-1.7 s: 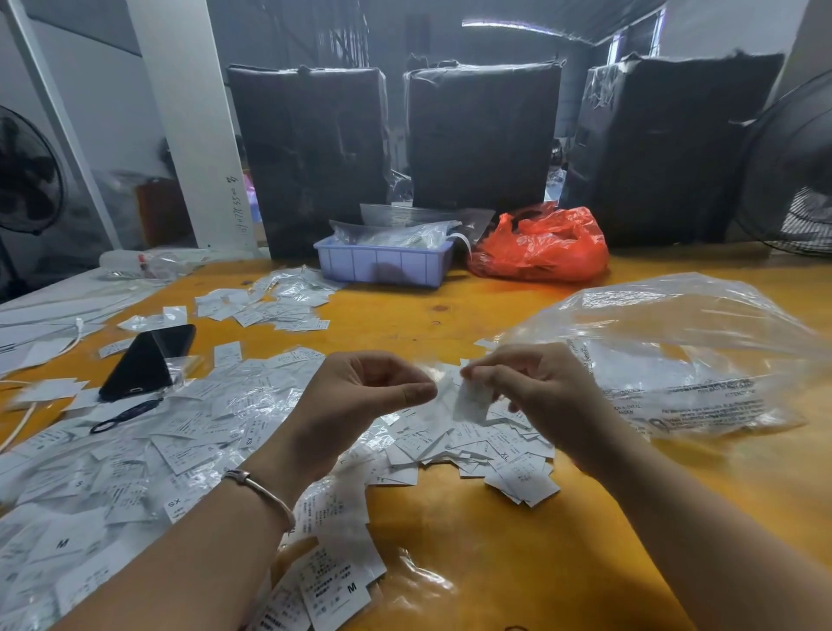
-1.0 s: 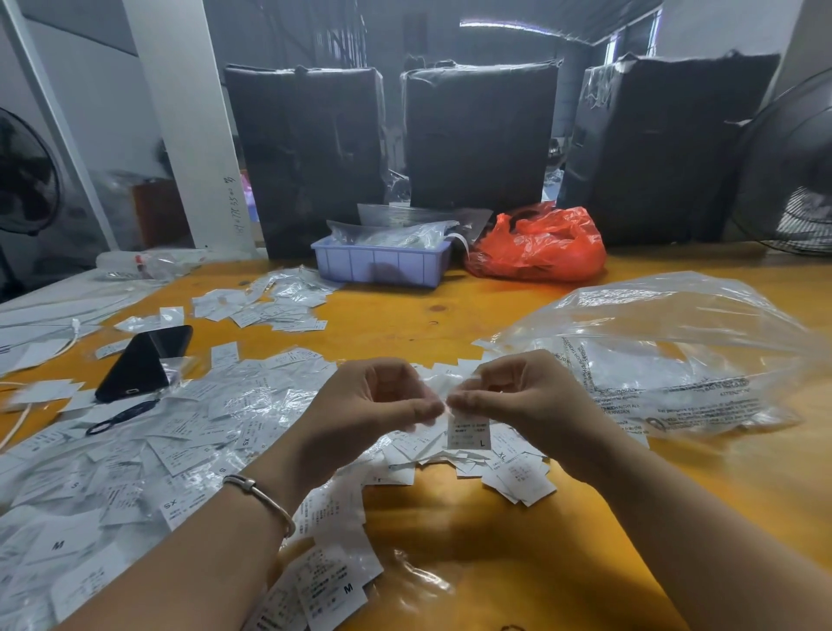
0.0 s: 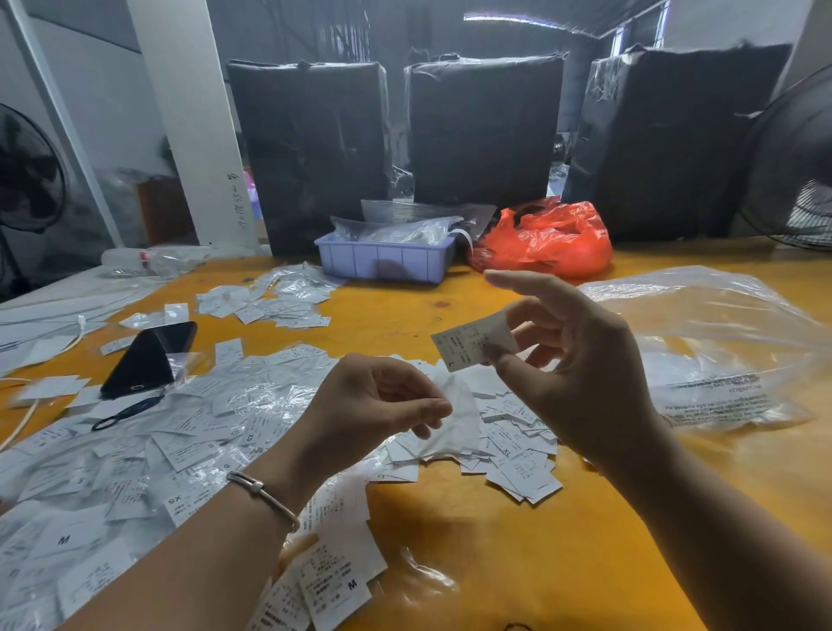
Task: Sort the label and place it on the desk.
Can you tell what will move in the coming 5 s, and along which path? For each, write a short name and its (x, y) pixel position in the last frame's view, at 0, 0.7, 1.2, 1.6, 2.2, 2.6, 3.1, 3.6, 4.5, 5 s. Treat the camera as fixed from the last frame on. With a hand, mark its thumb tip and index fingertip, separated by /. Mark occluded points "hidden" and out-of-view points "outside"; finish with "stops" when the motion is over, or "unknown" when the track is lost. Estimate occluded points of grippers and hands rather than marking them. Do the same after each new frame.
white printed size label: (473, 342) (480, 359) (471, 395) (460, 388) (439, 405) (422, 411) hidden hidden hidden hidden
small clear plastic pouch: (454, 420) (458, 419) (450, 425) (441, 425) (430, 421) (425, 422) (363, 412) hidden hidden hidden
left hand: (448, 409)/(446, 403) (448, 405)/(448, 401) (451, 412)/(451, 410) (447, 396)/(449, 393) (443, 395)/(448, 391) (437, 390)/(438, 389) (323, 365)/(337, 388) (448, 446)/(436, 424) (407, 390)/(409, 393) (410, 375)/(417, 374)
right hand: (485, 351)/(486, 270) (494, 358)/(476, 305) (478, 391)/(452, 356) (481, 364)/(469, 359) (467, 382)/(454, 376) (467, 387)/(450, 386) (630, 366)/(618, 347) (628, 371)/(626, 371) (610, 369)/(608, 376) (615, 348)/(624, 328)

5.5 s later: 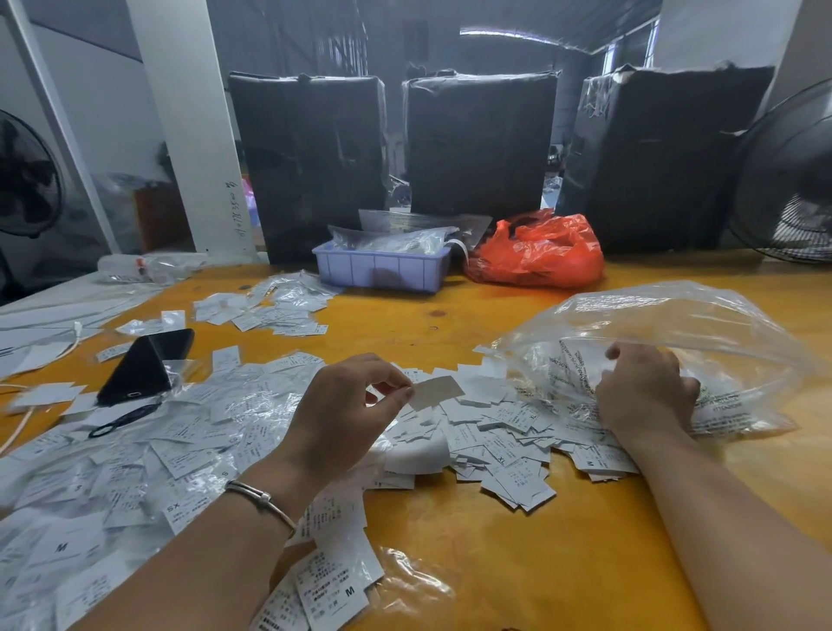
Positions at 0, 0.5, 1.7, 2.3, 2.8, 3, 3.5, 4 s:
white printed size label: (434, 392) (436, 394) (450, 390) (468, 385) (447, 383) (452, 390) (494, 323) (492, 323)
small clear plastic pouch: hidden hidden hidden (433, 386) (431, 395) (435, 409) (442, 419) (434, 402)
left hand: (410, 387)/(416, 382) (412, 388)/(418, 387) (431, 391)/(436, 385) (422, 392)/(426, 353) (440, 410)/(429, 409) (455, 426)/(445, 429) (442, 404)/(435, 401) (436, 395)/(434, 377)
right hand: (614, 373)/(608, 355) (611, 355)/(614, 359) (453, 384)/(462, 382) (476, 379)/(477, 376) (439, 401)/(442, 402) (456, 396)/(457, 401) (510, 335)/(502, 306) (503, 327)/(524, 247)

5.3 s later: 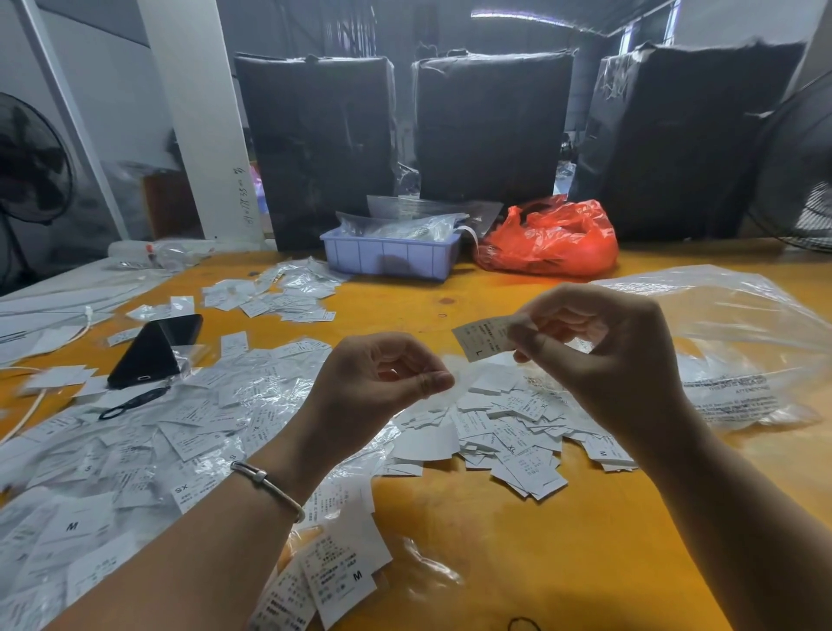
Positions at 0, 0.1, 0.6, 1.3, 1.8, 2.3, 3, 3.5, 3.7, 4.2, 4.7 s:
white printed size label: (490, 337) (490, 339) (506, 323) (500, 334) (477, 385) (487, 333) (486, 374) (470, 370) (465, 367) (434, 382) (430, 413)
small clear plastic pouch: (439, 390) (438, 391) (437, 391) (437, 389) (451, 416) (457, 394) (451, 413) (444, 408) (439, 405) (429, 396) (430, 407)
left hand: (455, 379)/(449, 374) (454, 382)/(449, 374) (453, 380)/(448, 372) (448, 369)/(443, 367) (465, 402)/(464, 395) (463, 397)/(456, 386) (460, 397)/(461, 387) (456, 384)/(458, 384) (453, 377)/(455, 379) (448, 372)/(448, 375) (453, 387)/(451, 372)
right hand: (507, 330)/(510, 328) (508, 331)/(509, 331) (521, 317)/(526, 316) (524, 332)/(495, 303) (470, 386)/(468, 383) (492, 334)/(502, 314) (509, 358)/(495, 359) (491, 353)/(485, 337) (489, 348)/(487, 331) (457, 365)/(454, 361) (459, 392)/(450, 386)

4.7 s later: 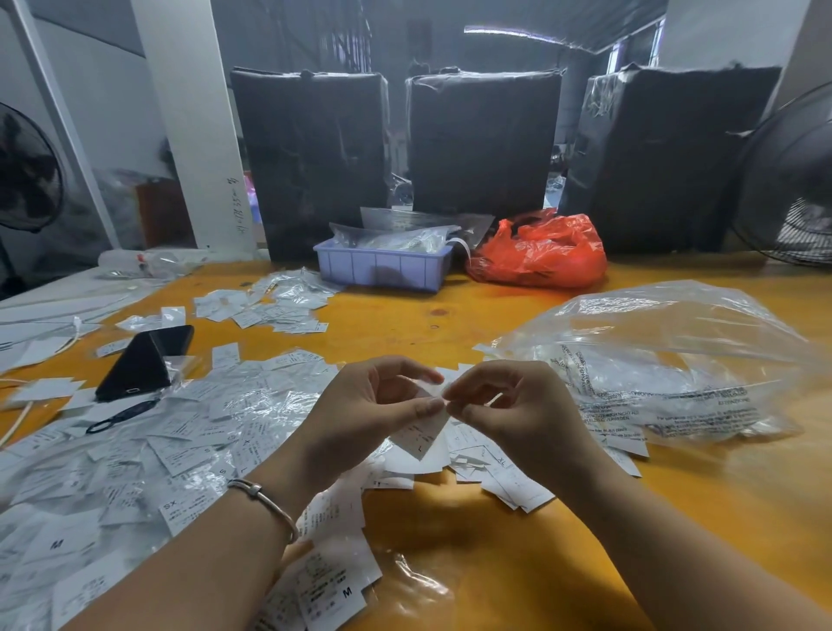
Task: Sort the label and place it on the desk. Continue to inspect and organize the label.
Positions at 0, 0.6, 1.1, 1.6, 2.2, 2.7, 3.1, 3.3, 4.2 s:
small clear plastic pouch: (421, 420) (370, 421) hidden hidden hidden hidden hidden hidden hidden
small clear plastic pouch: hidden hidden hidden hidden (441, 401) (396, 370) (396, 386) (396, 395) (390, 367)
blank white paper slip: (416, 461) (416, 461) (416, 461) (416, 461) (416, 461) (408, 454) (408, 452) (422, 437) (414, 458)
left hand: (443, 401)/(442, 386) (363, 380)/(378, 397) (364, 402)/(384, 405) (386, 396)/(406, 402) (433, 419)/(439, 393) (398, 369)/(403, 377) (383, 386)/(387, 369) (372, 390)/(386, 379) (393, 370)/(406, 377)
right hand: (449, 406)/(440, 399) (589, 355)/(577, 348) (614, 385)/(600, 387) (593, 339)/(593, 347) (455, 403)/(451, 383) (420, 457)/(415, 447) (418, 447)/(413, 440) (440, 422)/(436, 428) (460, 389)/(481, 401)

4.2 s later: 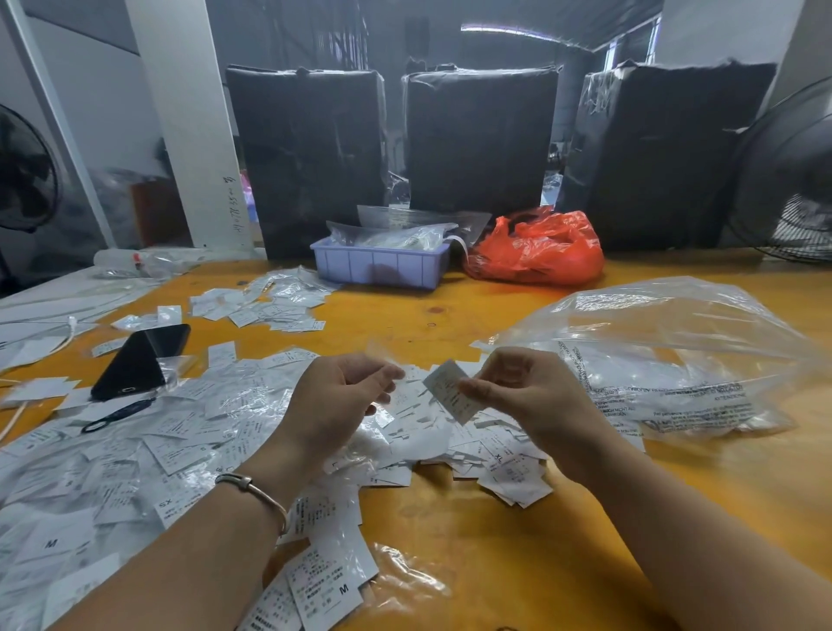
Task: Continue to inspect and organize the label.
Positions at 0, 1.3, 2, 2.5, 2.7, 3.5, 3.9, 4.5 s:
white printed size label: (454, 390) (454, 373) (483, 352) (485, 363) (484, 366) (492, 353) (480, 369) (474, 382)
small clear plastic pouch: (386, 364) (440, 409) (448, 400) (448, 399) (447, 400) (449, 399) (448, 401) (447, 414)
left hand: (390, 367)/(402, 374) (449, 410)/(443, 415) (447, 411)/(443, 411) (447, 409)/(444, 408) (446, 409)/(444, 408) (447, 406)/(441, 409) (448, 408)/(443, 409) (452, 417)/(446, 419)
right hand: (456, 386)/(477, 397) (443, 388)/(444, 394) (465, 356)/(476, 345) (480, 365)/(488, 352) (481, 367)/(487, 357) (496, 346)/(496, 340) (485, 364)/(479, 360) (482, 369)/(475, 368)

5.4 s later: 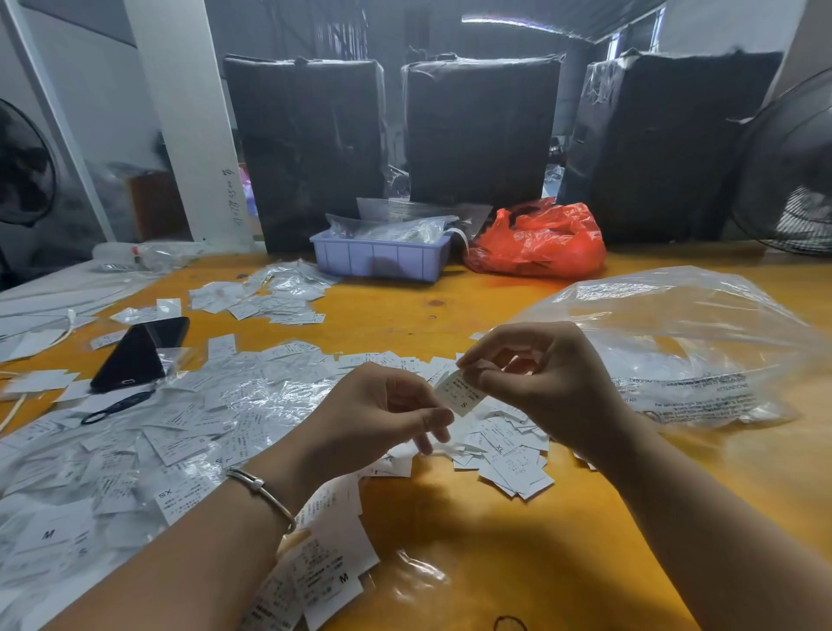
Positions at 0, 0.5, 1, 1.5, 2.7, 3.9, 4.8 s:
white printed size label: (463, 389) (451, 393) (436, 430) hidden hidden hidden hidden
small clear plastic pouch: (445, 419) (439, 420) (434, 433) (361, 403) hidden hidden hidden
blank white paper slip: (407, 445) (407, 445) (407, 445) (407, 445) (385, 472) (378, 482) (376, 468)
left hand: (446, 417)/(450, 420) (443, 403)/(448, 409) (447, 404)/(444, 408) (343, 366)/(367, 379) (401, 445)/(414, 429) (431, 475)/(413, 459) (405, 401)/(430, 385)
right hand: (470, 368)/(459, 368) (471, 366)/(458, 359) (451, 396)/(441, 391) (613, 362)/(608, 347) (607, 378)/(601, 378) (615, 342)/(608, 350) (471, 408)/(466, 402)

